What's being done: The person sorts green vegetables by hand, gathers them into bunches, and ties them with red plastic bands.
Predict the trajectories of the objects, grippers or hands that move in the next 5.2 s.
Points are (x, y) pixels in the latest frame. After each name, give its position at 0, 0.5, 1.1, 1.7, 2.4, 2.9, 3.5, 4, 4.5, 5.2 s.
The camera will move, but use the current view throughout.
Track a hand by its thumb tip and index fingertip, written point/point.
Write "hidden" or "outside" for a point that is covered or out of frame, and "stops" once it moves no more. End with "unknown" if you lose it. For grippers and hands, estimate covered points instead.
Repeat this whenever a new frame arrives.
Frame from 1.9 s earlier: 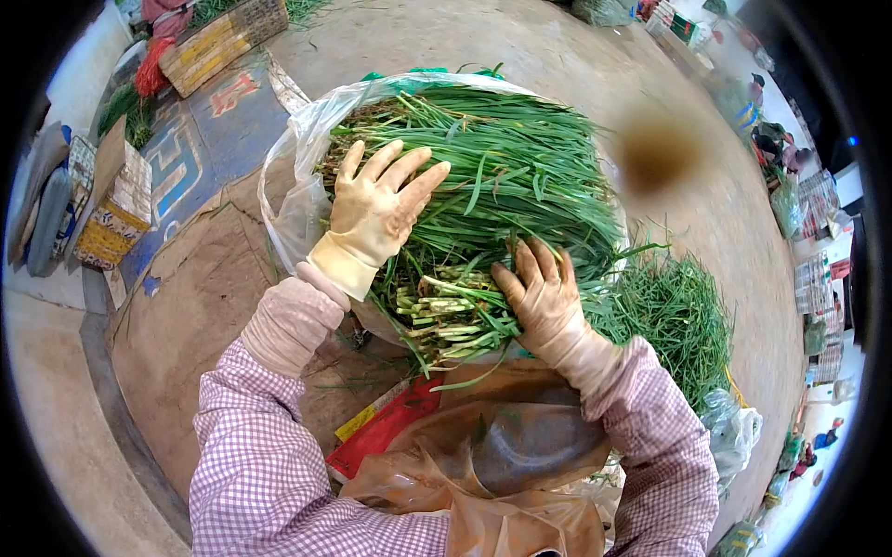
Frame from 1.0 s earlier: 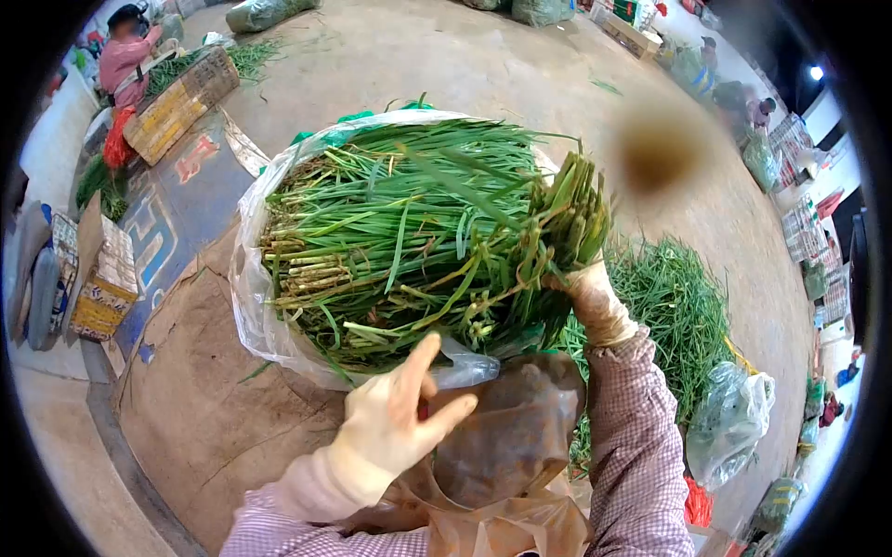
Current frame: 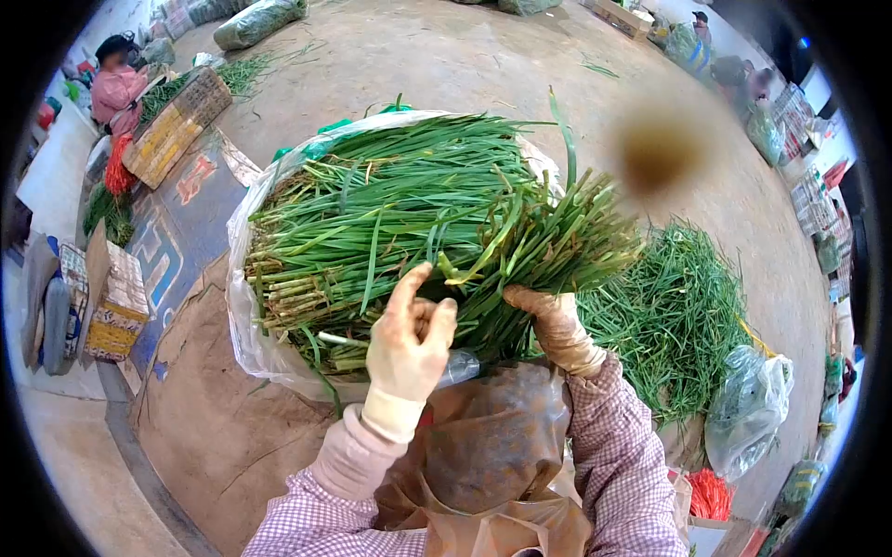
bunch of green garlic chives: (544, 262) (551, 270) (691, 338) (670, 434) (620, 420) (549, 407) (664, 352) (637, 365) (576, 393) (544, 426)
left hand: (442, 305)/(429, 271) (487, 262)/(497, 246) (482, 268)/(493, 240) (674, 487)/(672, 397) (607, 477)/(606, 466) (555, 437)/(541, 431) (647, 374)/(643, 371) (618, 382)/(625, 348) (471, 440)/(503, 413) (468, 483)/(511, 450)
right hand: (505, 295)/(512, 263) (506, 320)/(502, 285) (748, 358)/(743, 325) (710, 418)/(708, 398) (629, 414)/(613, 387) (568, 397)/(535, 382) (589, 415)/(545, 380) (647, 399)/(627, 357) (642, 365)/(626, 353) (547, 465)/(592, 371)

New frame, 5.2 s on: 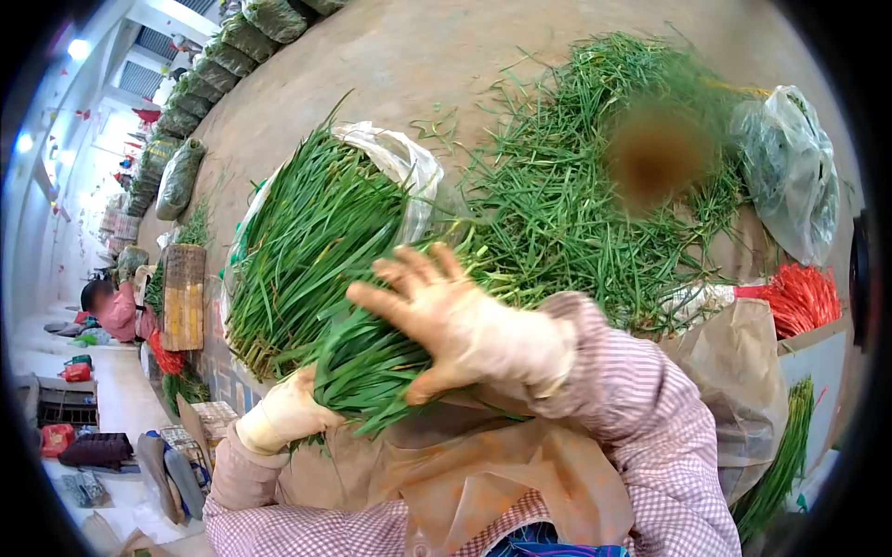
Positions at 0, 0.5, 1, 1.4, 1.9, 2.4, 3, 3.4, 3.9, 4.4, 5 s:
bunch of green garlic chives: (383, 348) (390, 347) (403, 349) (388, 355) (412, 366) (392, 364) (407, 365) (418, 367) (424, 372) (429, 383) (439, 351)
left hand: (356, 418)/(375, 379) (359, 428)/(360, 367) (352, 428)/(362, 396) (364, 438)/(371, 404) (361, 435)/(366, 403) (357, 452)/(361, 421) (371, 437)/(377, 412) (367, 436)/(376, 419) (365, 447)/(366, 413) (360, 441)/(364, 415) (369, 406)/(371, 378)
right hand: (415, 382)/(370, 284) (391, 353)/(379, 336) (623, 154)/(619, 150) (403, 406)/(402, 355) (611, 212)/(619, 198) (418, 401)/(429, 392) (480, 327)/(490, 285) (521, 312)/(517, 309) (523, 282)/(522, 269) (552, 319)/(545, 329) (602, 119)/(590, 124)

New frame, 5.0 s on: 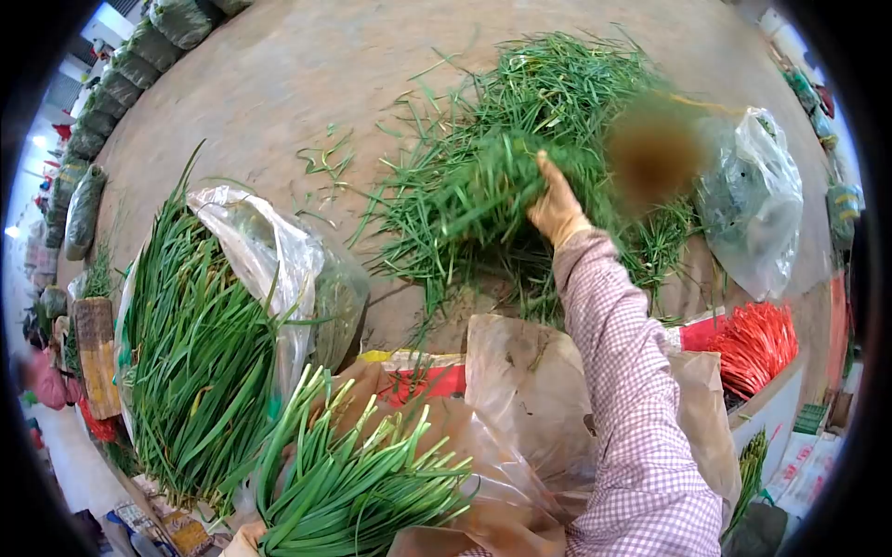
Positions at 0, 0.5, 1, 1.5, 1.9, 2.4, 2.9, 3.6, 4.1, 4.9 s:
bunch of green garlic chives: (355, 480) (345, 486) (347, 489) (352, 516) (350, 517) (351, 534) outside (361, 556) outside (411, 523)
left hand: (302, 556)/(292, 521) outside/(292, 524) outside/(234, 522) outside/(263, 533) outside/(267, 540) outside/(294, 553) outside outside/(285, 555) outside outside
right hand: (544, 159)/(524, 160) (443, 362)/(448, 340) (481, 396)/(396, 374) (656, 370)/(595, 380) (430, 449)/(432, 431) (455, 413)/(456, 395) (321, 556)/(300, 536) (484, 538)/(491, 476) outside (501, 546)/(388, 498)

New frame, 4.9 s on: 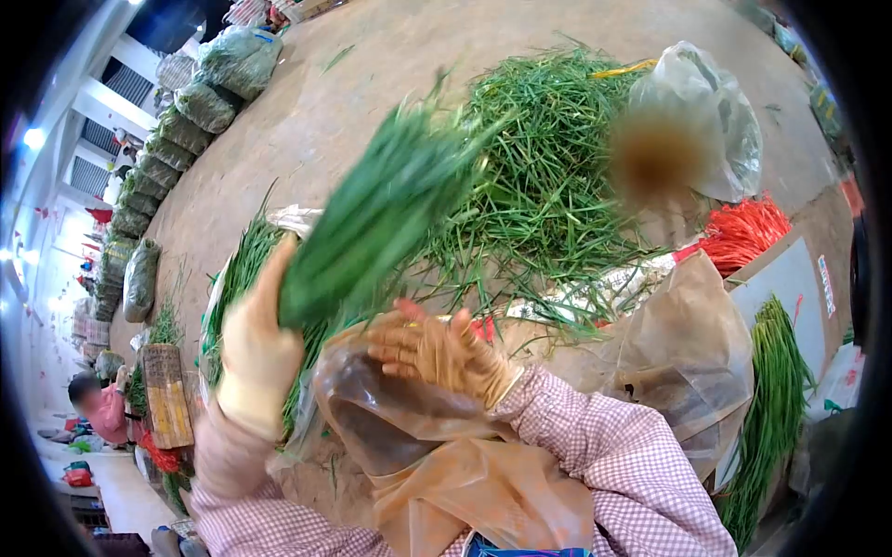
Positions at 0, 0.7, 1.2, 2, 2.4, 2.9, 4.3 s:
bunch of green garlic chives: (376, 216) (408, 409) (410, 416) (418, 420) (413, 417) (409, 418) (403, 416)
left hand: (281, 308)/(288, 241) (373, 487)/(342, 450) (364, 490)/(341, 450) (366, 484)/(348, 445) (376, 479)/(349, 446) (385, 482)/(349, 447) (384, 477)/(349, 445)
right hand: (460, 318)/(394, 311) (501, 218)/(495, 228) (482, 255)/(482, 236) (444, 287)/(446, 266) (457, 248)/(453, 255) (472, 280)/(473, 282) (434, 377)/(439, 359)

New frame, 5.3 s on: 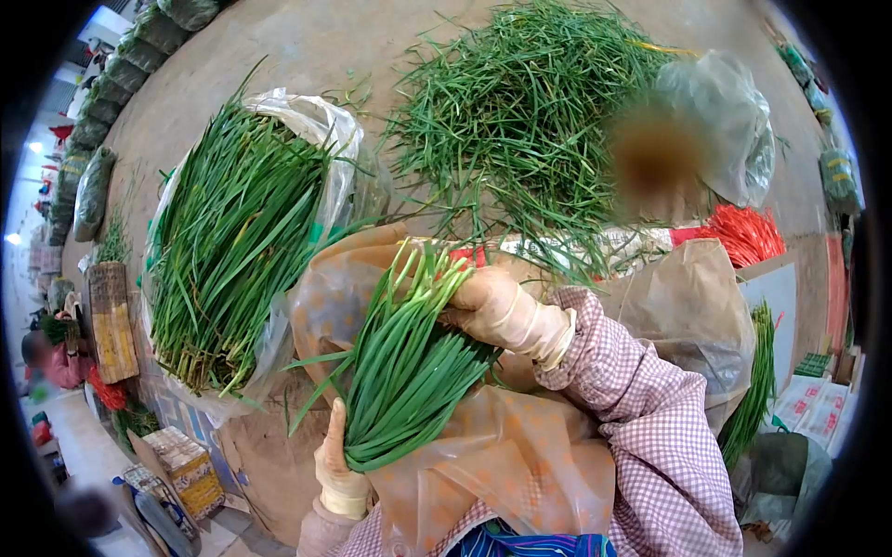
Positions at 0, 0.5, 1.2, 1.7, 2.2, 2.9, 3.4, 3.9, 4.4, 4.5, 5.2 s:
bunch of green garlic chives: (407, 362) (413, 361) (415, 362) (380, 229) (367, 237) (343, 290) (357, 284) (356, 281) (353, 282) (351, 283) (355, 291)
left hand: (367, 434)/(336, 399) (372, 436)/(340, 400) (355, 435)/(331, 394) (265, 273)/(275, 214) (272, 317)/(286, 289) (255, 346)/(273, 376) (265, 355)/(281, 372) (270, 357)/(280, 378) (267, 372)/(279, 365) (268, 374)/(279, 363) (268, 372)/(284, 355)
right hand: (442, 315)/(426, 299) (445, 253)/(446, 241) (511, 345)/(500, 326) (594, 210)/(584, 219) (499, 185)/(489, 199) (447, 257)/(443, 245) (559, 195)/(557, 189) (505, 210)/(509, 211) (469, 188)/(472, 187) (514, 170)/(510, 176) (528, 173)/(529, 168)

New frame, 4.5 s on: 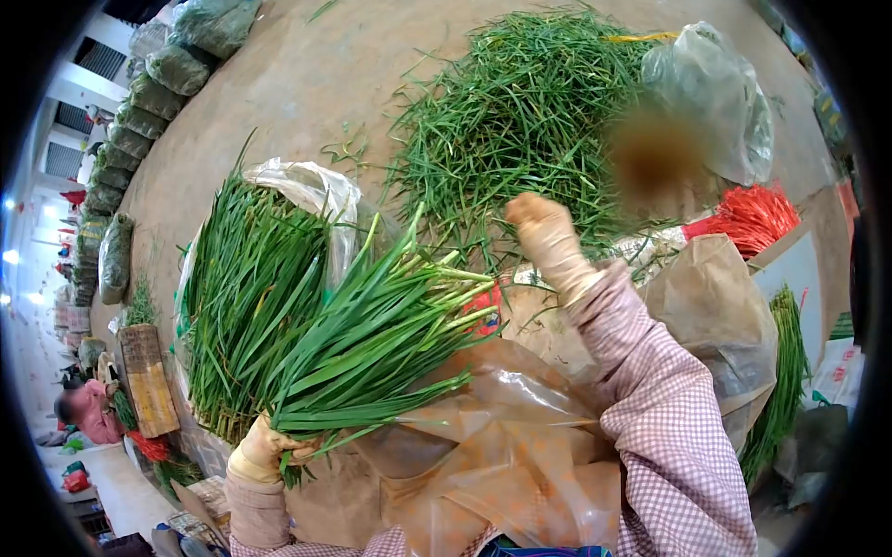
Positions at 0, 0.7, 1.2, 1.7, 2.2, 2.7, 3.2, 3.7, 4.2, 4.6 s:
bunch of green garlic chives: (365, 341) (372, 346) (368, 338) (365, 263) (428, 420) (457, 415) (472, 421) (472, 427) (460, 425) (484, 414)
left hand: (298, 430)/(307, 420) (299, 427)/(313, 411) (284, 411)/(310, 422) (333, 409)/(336, 390) (397, 537)/(389, 490) (467, 420)/(435, 338) (450, 399)/(465, 365) (454, 408)/(481, 397) (443, 407)/(467, 393) (496, 452)/(483, 397)
right hand: (503, 211)/(501, 217) (516, 212)/(518, 205) (509, 223)/(507, 216) (468, 343)/(398, 345) (492, 337)/(432, 325) (494, 334)/(455, 317) (530, 381)/(479, 316) (539, 404)/(479, 333) (502, 406)/(517, 381) (549, 318)/(551, 312)

